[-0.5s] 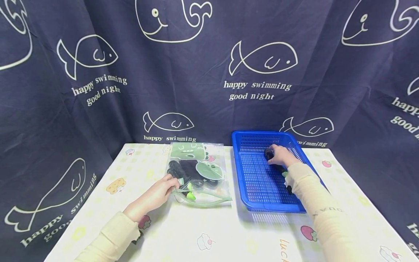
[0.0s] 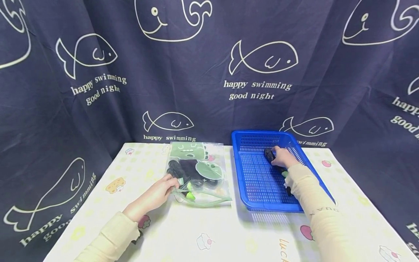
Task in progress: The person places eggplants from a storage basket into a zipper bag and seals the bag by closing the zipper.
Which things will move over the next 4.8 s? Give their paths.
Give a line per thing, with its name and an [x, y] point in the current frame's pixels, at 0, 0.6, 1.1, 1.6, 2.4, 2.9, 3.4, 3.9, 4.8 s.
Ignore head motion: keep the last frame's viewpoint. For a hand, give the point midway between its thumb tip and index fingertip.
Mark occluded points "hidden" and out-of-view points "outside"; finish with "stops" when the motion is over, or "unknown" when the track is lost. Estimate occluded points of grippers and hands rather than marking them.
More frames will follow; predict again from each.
dark eggplant with green stem: [276, 162] [276, 163] [275, 163] [274, 161] [270, 155] [269, 152] [269, 150] [264, 149] [255, 151]
right hand: [277, 156] [278, 158] [277, 158] [276, 156] [271, 149] [270, 146] [269, 144] [264, 143] [255, 144]

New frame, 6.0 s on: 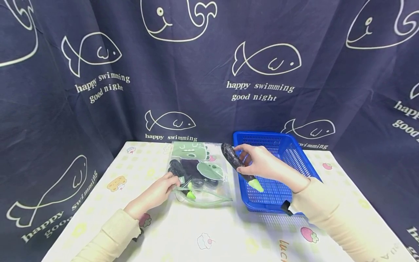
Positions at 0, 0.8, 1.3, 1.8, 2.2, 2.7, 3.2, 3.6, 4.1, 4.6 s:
dark eggplant with green stem: [240, 167] [225, 179] [219, 190] [213, 198] [209, 205] [206, 207] [202, 204] [197, 203] [194, 201] [193, 200]
right hand: [240, 160] [226, 175] [218, 184] [212, 195] [209, 201] [206, 205] [200, 202] [196, 201] stops

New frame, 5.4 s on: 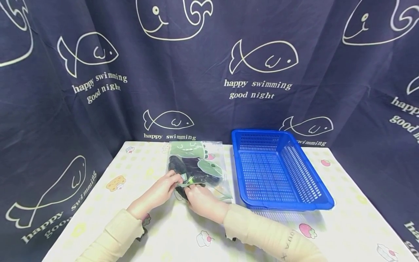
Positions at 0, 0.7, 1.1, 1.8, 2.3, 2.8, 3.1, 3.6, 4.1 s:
dark eggplant with green stem: [191, 198] [193, 199] [193, 199] [190, 196] [186, 192] [188, 193] [188, 193] [186, 191] [185, 191]
right hand: [191, 197] [205, 204] [206, 204] [198, 203] [194, 197] [202, 201] [201, 200] [196, 199] [194, 201]

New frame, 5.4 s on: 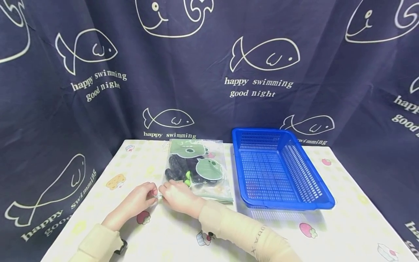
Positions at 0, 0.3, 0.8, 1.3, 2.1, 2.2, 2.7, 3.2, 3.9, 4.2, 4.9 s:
left hand: [159, 199] [159, 198] [158, 198] [159, 197] [163, 198] [166, 199] [168, 198] [167, 197] [165, 196] [165, 196] [181, 197]
right hand: [166, 197] [164, 196] [164, 194] [170, 195] [176, 195] [175, 196] [174, 196] [180, 197] [192, 198] [197, 198] [199, 199]

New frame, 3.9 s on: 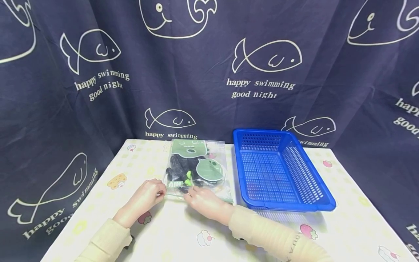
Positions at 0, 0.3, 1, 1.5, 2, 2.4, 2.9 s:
left hand: [166, 196] [166, 196] [182, 197] [182, 198] [179, 198] stops
right hand: [193, 198] [198, 198] [200, 199] [202, 201] [211, 202] [220, 202] [227, 204]

